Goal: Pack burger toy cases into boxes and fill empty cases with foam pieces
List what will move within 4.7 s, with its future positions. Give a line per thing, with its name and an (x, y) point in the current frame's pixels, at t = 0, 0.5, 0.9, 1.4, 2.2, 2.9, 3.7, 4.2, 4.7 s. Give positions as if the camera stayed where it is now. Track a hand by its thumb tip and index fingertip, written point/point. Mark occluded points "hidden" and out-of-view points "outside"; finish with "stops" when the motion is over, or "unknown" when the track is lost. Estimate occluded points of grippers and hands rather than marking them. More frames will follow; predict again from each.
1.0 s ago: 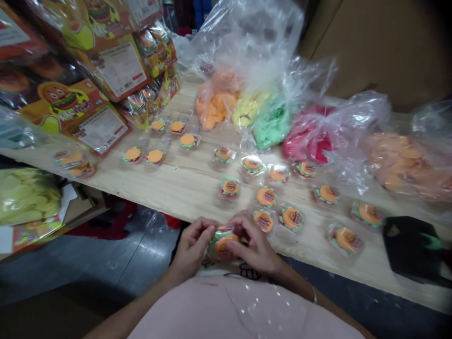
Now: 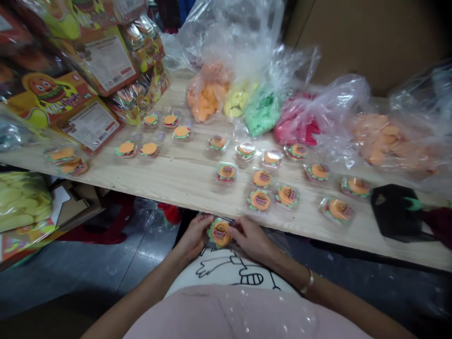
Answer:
clear plastic burger toy case: (220, 233) (221, 232) (221, 232) (201, 198) (197, 159) stops
clear plastic burger toy case: (149, 149) (149, 149) (149, 149) (149, 149) (183, 198) (212, 223) (219, 226) (223, 229) (227, 214)
left hand: (217, 217)/(216, 216) (217, 216)/(215, 216) (217, 212)/(216, 216) (179, 173)/(178, 174) (163, 185)/(163, 193) (202, 208)/(207, 207) (206, 210)/(215, 208) (218, 214)/(217, 212) (231, 214)/(228, 196)
right hand: (227, 228)/(232, 233) (220, 212)/(220, 214) (219, 211)/(219, 213) (212, 201)/(207, 190) (185, 194)/(187, 196) (215, 196)/(212, 180) (221, 221)/(225, 207) (229, 207)/(232, 209) (230, 227)/(230, 210)

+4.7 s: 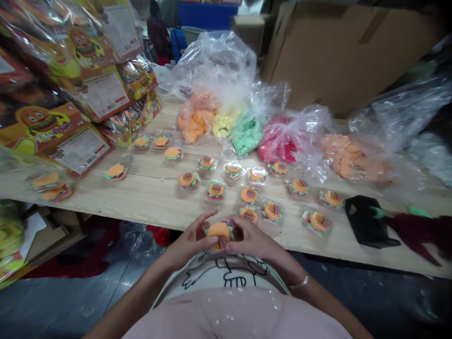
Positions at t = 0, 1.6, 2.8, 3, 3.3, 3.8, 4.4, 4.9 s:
clear plastic burger toy case: (219, 234) (221, 249) (264, 241) (261, 223) (273, 231) (278, 241) (274, 241) (270, 242)
left hand: (221, 235)/(219, 217) (224, 227)/(226, 231) (288, 222)/(283, 228) (293, 208)/(285, 215) (308, 215)/(298, 224) (310, 226)/(303, 235) (302, 223)/(292, 228) (287, 225)/(278, 229)
right hand: (221, 247)/(220, 230) (237, 239)/(238, 237) (392, 225)/(394, 232) (404, 234)/(401, 242) (397, 239)/(394, 246) (311, 235)/(314, 242) (298, 232)/(298, 240) (294, 235)/(287, 241)

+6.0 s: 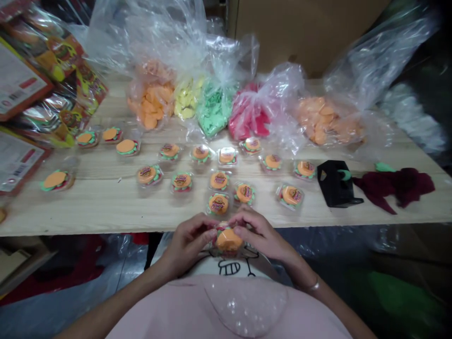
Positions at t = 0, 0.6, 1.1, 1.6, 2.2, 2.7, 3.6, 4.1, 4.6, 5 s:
clear plastic burger toy case: (229, 240) (268, 243) (272, 242) (271, 244) (276, 241) (272, 232) (263, 215) stops
clear plastic burger toy case: (56, 180) (56, 180) (56, 180) (56, 180) (56, 180) (36, 180) (163, 226) (173, 250) (166, 255) (175, 243)
left hand: (217, 231)/(219, 230) (266, 227)/(269, 234) (278, 226)/(278, 233) (274, 223)/(278, 233) (278, 230)/(280, 236) (71, 176)/(29, 177) (172, 208)/(186, 200) (187, 225)/(194, 210) (175, 219)/(195, 224) (188, 243)/(189, 217)
right hand: (234, 227)/(230, 228) (274, 225)/(274, 233) (282, 225)/(282, 230) (278, 220)/(280, 228) (281, 222)/(277, 223) unknown

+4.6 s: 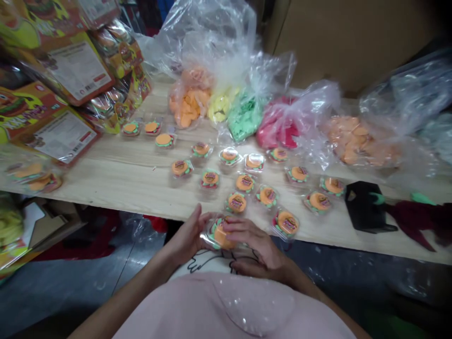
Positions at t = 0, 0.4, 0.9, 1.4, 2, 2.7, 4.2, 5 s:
clear plastic burger toy case: (222, 234) (229, 225) (230, 235) (230, 239) (233, 241) (237, 235) (246, 206) (257, 194)
left hand: (210, 209)/(224, 218) (224, 231)/(222, 210) (218, 222)/(223, 219) (222, 223)/(225, 225) (230, 224)/(226, 232) (237, 224)/(234, 226) (228, 197)/(225, 201) (232, 185)/(227, 190)
right hand: (235, 266)/(224, 240) (242, 218)/(239, 216) (241, 223)/(240, 227) (240, 224)/(241, 230) (238, 232)/(238, 234) (240, 229)/(238, 228) (246, 211)/(246, 218) (237, 219)/(239, 206)

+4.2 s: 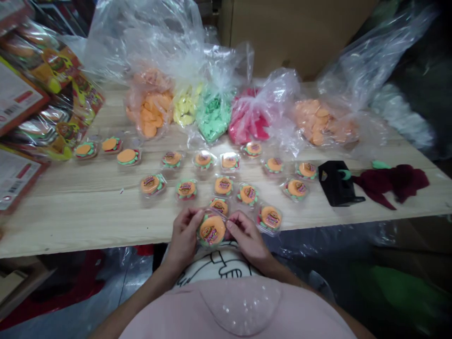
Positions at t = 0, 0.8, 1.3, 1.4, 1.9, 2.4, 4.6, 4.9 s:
clear plastic burger toy case: (212, 230) (215, 214) (242, 208) (248, 209) (256, 206) (266, 201) (188, 261) (190, 277)
left hand: (204, 211)/(202, 216) (204, 198)/(202, 204) (248, 190)/(236, 192) (254, 193)/(240, 192) (262, 189)/(251, 188) (269, 180)/(256, 184) (182, 240)/(182, 247) (188, 252)/(184, 260)
right hand: (224, 223)/(227, 228) (215, 235)/(217, 217) (329, 201)/(323, 204) (369, 194)/(361, 195) (366, 195)/(363, 202) (308, 213)/(304, 218) (182, 240)/(180, 249) (186, 255)/(186, 255)

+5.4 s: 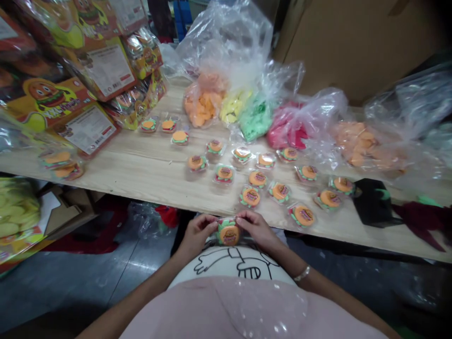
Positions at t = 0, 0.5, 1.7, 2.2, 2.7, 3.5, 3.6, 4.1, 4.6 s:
clear plastic burger toy case: (228, 234) (235, 235) (237, 237) (230, 195) (226, 191) stops
clear plastic burger toy case: (179, 137) (179, 137) (179, 137) (179, 137) (190, 150) (226, 192) (227, 196) (231, 198) (231, 207)
left hand: (219, 225)/(217, 223) (233, 220)/(231, 224) (232, 220)/(229, 227) (175, 136)/(172, 138) unknown
right hand: (235, 219)/(236, 221) (246, 224)/(246, 229) (245, 220)/(244, 225) (241, 189)/(240, 196) (247, 195)/(246, 200) (234, 182)/(227, 183) (238, 188)/(231, 186) (225, 210)/(236, 182) (251, 195)/(248, 187)

